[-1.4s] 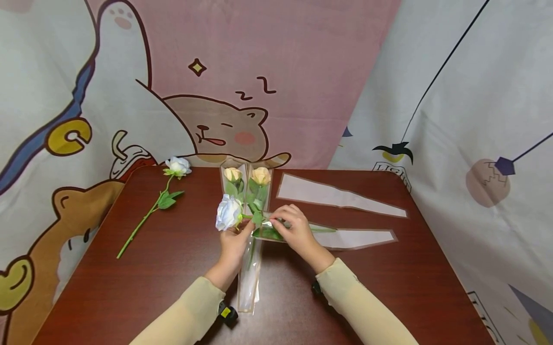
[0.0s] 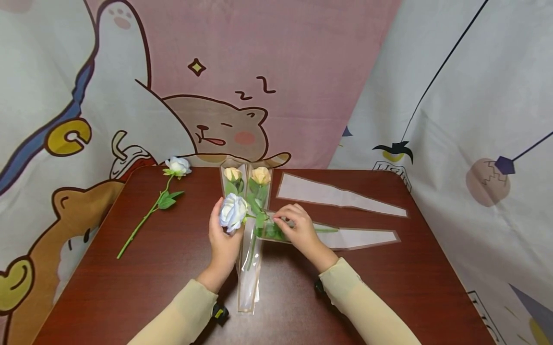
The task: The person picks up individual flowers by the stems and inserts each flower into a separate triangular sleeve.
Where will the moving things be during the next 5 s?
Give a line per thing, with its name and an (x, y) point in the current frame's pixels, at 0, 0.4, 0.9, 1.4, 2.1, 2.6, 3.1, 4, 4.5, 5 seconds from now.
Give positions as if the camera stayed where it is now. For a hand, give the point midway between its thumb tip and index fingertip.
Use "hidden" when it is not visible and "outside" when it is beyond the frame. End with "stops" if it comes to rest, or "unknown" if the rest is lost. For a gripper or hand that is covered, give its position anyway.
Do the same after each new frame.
pale blue rose: (270, 221) (271, 221) (280, 224) (285, 225) (290, 225) (291, 226) (293, 225) (302, 231) (305, 232) (309, 232)
left hand: (234, 212) (237, 212) (246, 215) (250, 217) (254, 218) (255, 219) (255, 225) (262, 224) stops

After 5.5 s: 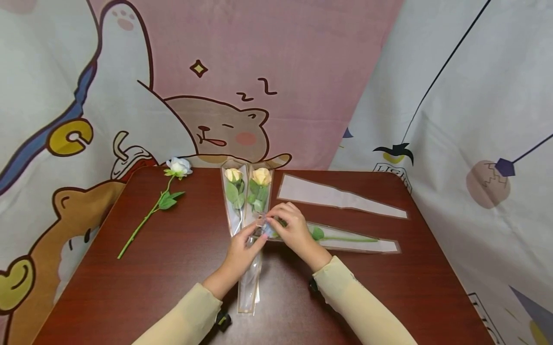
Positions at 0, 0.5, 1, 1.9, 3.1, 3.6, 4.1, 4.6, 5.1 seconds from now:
pale blue rose: (312, 234) (313, 235) (312, 234) (304, 230) (272, 208) (257, 191) (253, 195) (246, 202) (228, 207)
clear triangular flower sleeve: (324, 236) (323, 236) (323, 237) (321, 233) (278, 211) (264, 204) (258, 210) (252, 220) (233, 228)
left hand: (267, 229) (259, 233) (268, 239) (263, 235) (268, 224) (257, 211) (249, 209) (239, 211) (219, 211)
right hand: (268, 219) (270, 219) (269, 217) (288, 210) (294, 207) (282, 205) (278, 220) (267, 228) (245, 231)

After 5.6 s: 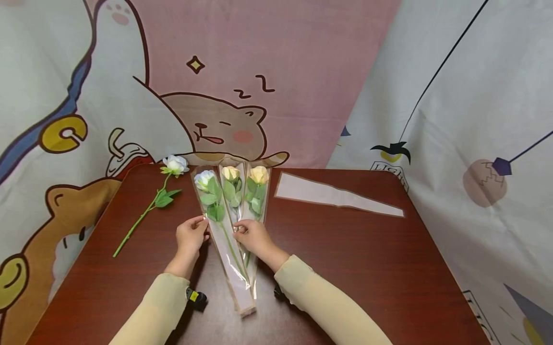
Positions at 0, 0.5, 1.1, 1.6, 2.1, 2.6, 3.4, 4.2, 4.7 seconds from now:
left hand: (207, 219) (207, 219) (206, 218) (205, 212) (255, 205) (281, 200) stops
right hand: (236, 231) (236, 232) (234, 235) (265, 222) (302, 208) (307, 201) (303, 202) (304, 210) (304, 211)

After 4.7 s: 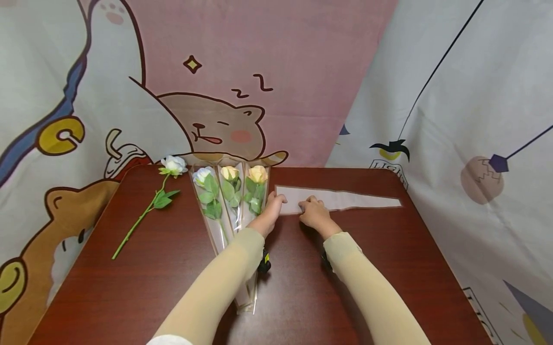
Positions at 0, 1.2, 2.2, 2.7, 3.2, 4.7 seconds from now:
clear triangular flower sleeve: (334, 200) (335, 206) (336, 213) (335, 215) (334, 215) (334, 221)
left hand: (282, 197) (280, 205) (287, 221) (285, 217) (284, 217) (277, 217)
right hand: (303, 210) (293, 206) (288, 220) (287, 220) (287, 221) (286, 215)

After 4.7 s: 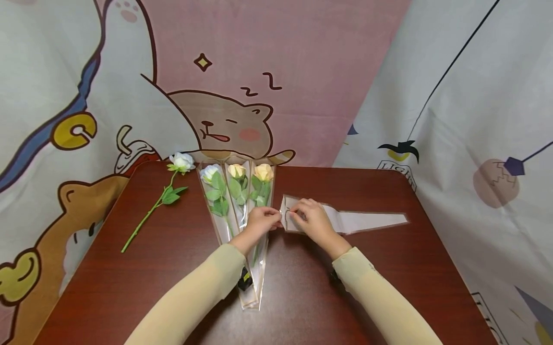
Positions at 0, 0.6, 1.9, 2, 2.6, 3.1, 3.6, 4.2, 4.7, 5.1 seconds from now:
clear triangular flower sleeve: (341, 221) (342, 231) (337, 231) (337, 230) (338, 231) (343, 234) (348, 236) stops
left hand: (283, 216) (284, 211) (273, 214) (273, 215) (276, 214) (260, 208) (183, 197) (142, 221) (145, 226) (150, 219)
right hand: (292, 214) (288, 216) (298, 211) (299, 210) (298, 211) (299, 213) (306, 214) stops

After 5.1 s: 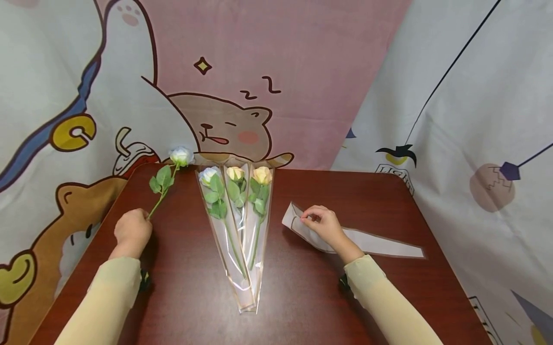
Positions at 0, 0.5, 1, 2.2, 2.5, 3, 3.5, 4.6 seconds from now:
pale blue rose: (162, 197) (163, 196) (169, 196) (143, 178) (153, 181) (178, 191) (208, 193) (234, 198)
clear triangular flower sleeve: (347, 240) (346, 239) (345, 239) (345, 240) (344, 239) (339, 240) (334, 242) (330, 239)
left hand: (148, 221) (154, 212) (160, 217) (196, 201) (203, 204) (229, 204) (253, 208) (266, 212)
right hand: (304, 220) (302, 220) (302, 220) (301, 221) (300, 222) (293, 222) (286, 223) (278, 223)

